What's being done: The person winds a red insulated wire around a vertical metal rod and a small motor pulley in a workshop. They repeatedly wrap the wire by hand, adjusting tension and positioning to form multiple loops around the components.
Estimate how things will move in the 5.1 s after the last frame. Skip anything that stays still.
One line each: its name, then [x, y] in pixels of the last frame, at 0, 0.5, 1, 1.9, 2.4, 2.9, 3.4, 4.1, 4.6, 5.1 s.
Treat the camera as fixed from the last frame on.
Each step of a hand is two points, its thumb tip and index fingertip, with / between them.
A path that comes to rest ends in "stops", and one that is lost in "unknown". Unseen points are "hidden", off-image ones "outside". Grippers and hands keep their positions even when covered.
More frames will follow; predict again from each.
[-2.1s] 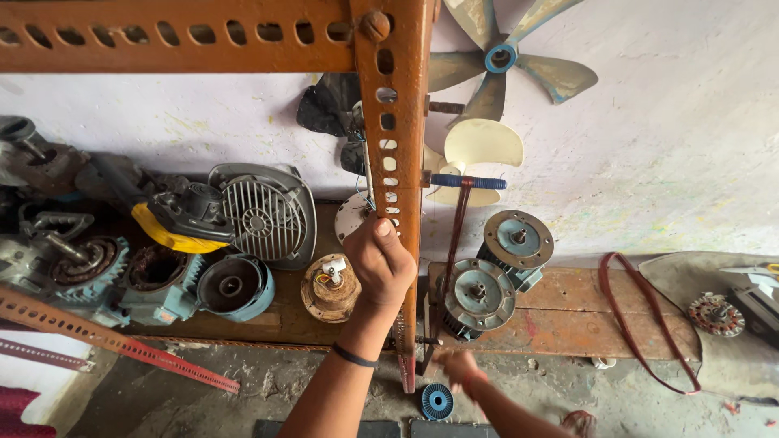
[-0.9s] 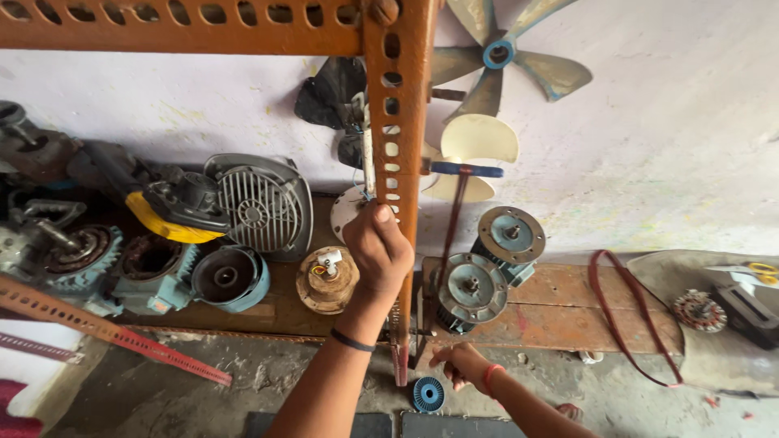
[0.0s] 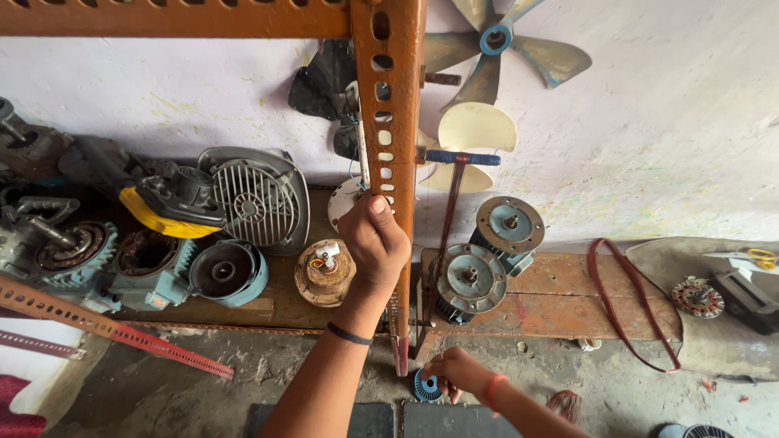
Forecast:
left hand: [376, 195]/[390, 210] [373, 198]/[387, 218] [376, 197]/[390, 210] [373, 197]/[386, 214] [371, 199]/[383, 224] [371, 198]/[385, 213] [373, 200]/[385, 224] [374, 202]/[387, 218] [371, 204]/[381, 227] [371, 206]/[385, 218]
right hand: [426, 364]/[425, 377] [481, 130]/[483, 127] [418, 369]/[415, 373] [436, 293]/[434, 296] [450, 301]/[445, 305] [438, 267]/[434, 269] [454, 325]/[446, 329] [433, 334]/[431, 339] [474, 216]/[482, 225] [432, 316]/[429, 315]

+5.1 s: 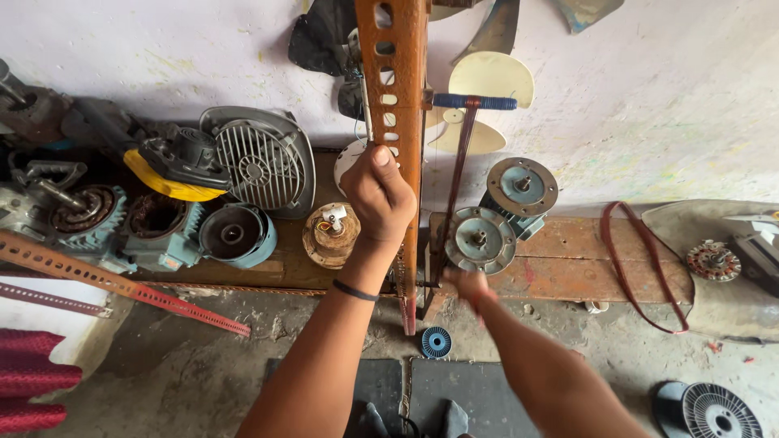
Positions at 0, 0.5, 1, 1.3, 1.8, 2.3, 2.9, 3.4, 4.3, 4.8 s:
red insulated winding wire: [453, 195] [452, 195] [454, 202] [451, 209] [446, 209] [455, 192] [457, 189] [459, 199] [452, 190] [463, 196]
left hand: [380, 147]/[394, 164] [392, 262]/[376, 255] [470, 338]/[469, 321] [455, 340]/[454, 337] [470, 376]/[469, 365] [461, 337]/[470, 349] [466, 352]/[470, 346] [449, 385]/[451, 360] [460, 347]/[464, 333] [442, 372]/[446, 359]
right hand: [441, 275]/[438, 275] [450, 325]/[440, 335] [442, 330]/[440, 345] [435, 332]/[434, 345] [499, 101]/[497, 104] [483, 161]/[476, 165] [490, 180]/[485, 196] [437, 287]/[436, 293] [495, 59]/[494, 61] [432, 293]/[434, 305]

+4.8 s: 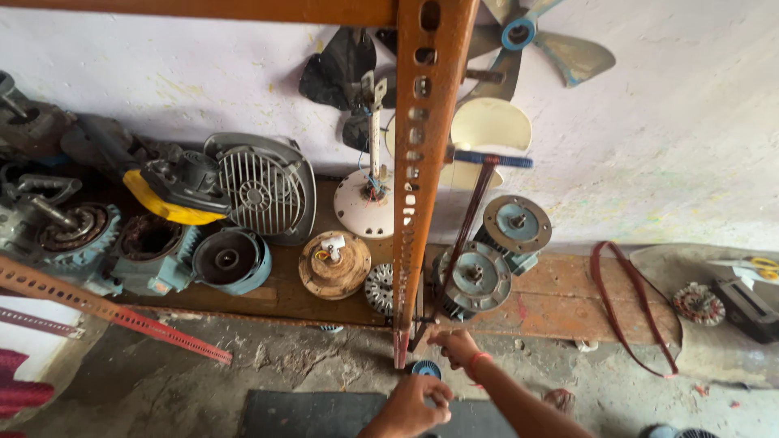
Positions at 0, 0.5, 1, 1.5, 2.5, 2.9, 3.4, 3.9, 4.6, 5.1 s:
red insulated winding wire: [464, 234] [459, 240] [451, 238] [455, 236] [453, 239] [454, 243] [455, 263] [460, 255] [451, 260] [455, 262]
left hand: [444, 417]/[448, 403] [471, 408]/[474, 386] [455, 413]/[458, 395] [450, 404]/[451, 391] [446, 429]/[450, 413] [398, 312]/[397, 322] [381, 174]/[394, 181] [372, 176]/[383, 199] [374, 178]/[384, 210] [376, 177]/[386, 210]
right hand: [430, 330]/[431, 343] [493, 291]/[482, 293] [447, 256]/[450, 255] [436, 338]/[434, 347] [423, 350]/[419, 351] [467, 327]/[454, 327] [455, 253]/[457, 254] [448, 373]/[407, 313] outside/[481, 380] [528, 323]/[562, 333]

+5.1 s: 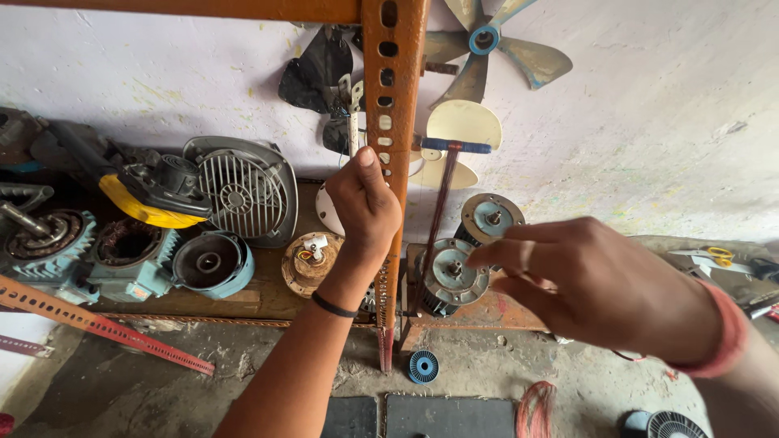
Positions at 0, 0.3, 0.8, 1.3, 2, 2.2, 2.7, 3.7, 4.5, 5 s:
left hand: [366, 150]/[375, 185] [366, 152]/[382, 181] [361, 160]/[378, 186] outside [469, 351]/[469, 329] [417, 297]/[410, 286] [382, 177]/[387, 182] [378, 184]/[385, 194] [377, 180]/[384, 183] [375, 185]/[384, 191]
right hand: [501, 272]/[530, 278] [442, 240]/[434, 229] [521, 364]/[452, 295] [542, 356]/[501, 275] [448, 180]/[437, 176] [433, 241]/[431, 248] [416, 301]/[421, 308] [460, 284]/[452, 282] [417, 282]/[417, 295] [430, 303]/[424, 313]

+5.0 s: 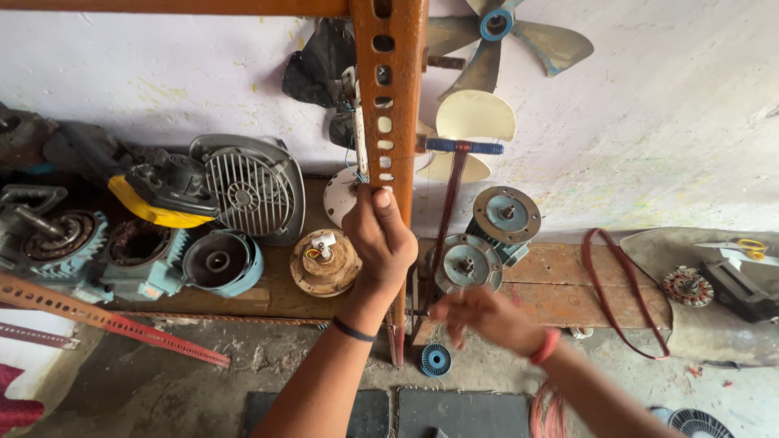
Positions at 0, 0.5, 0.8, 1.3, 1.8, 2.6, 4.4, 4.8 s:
right hand: [442, 312]/[436, 322] [470, 121]/[473, 117] [440, 193]/[443, 200] [416, 345]/[417, 351] [462, 273]/[458, 266] [435, 282]/[435, 287] [440, 260]/[436, 259] [416, 343]/[416, 350]

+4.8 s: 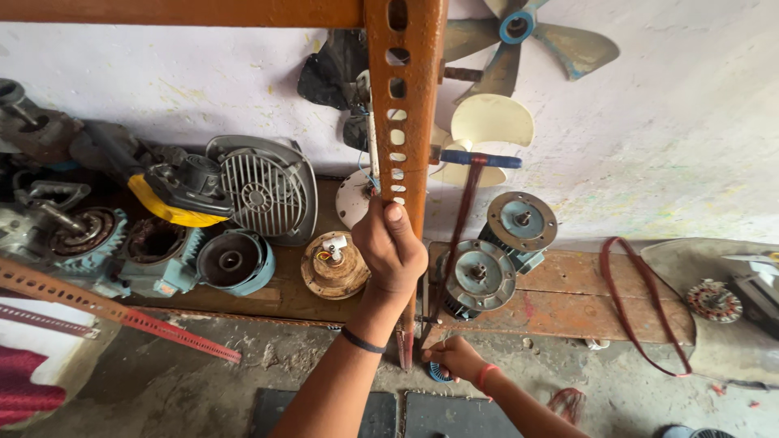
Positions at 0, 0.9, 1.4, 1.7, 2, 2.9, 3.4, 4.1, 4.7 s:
red insulated winding wire: [458, 236] [453, 235] [458, 238] [455, 237] [452, 252] [454, 238] [451, 246] [454, 238] [447, 247]
right hand: [427, 352]/[427, 359] [471, 143]/[470, 149] [425, 356]/[427, 365] [443, 357]/[438, 363] [483, 251]/[500, 266] [427, 372]/[423, 379] [496, 135]/[488, 135] [423, 334]/[423, 343] [471, 304]/[468, 309]

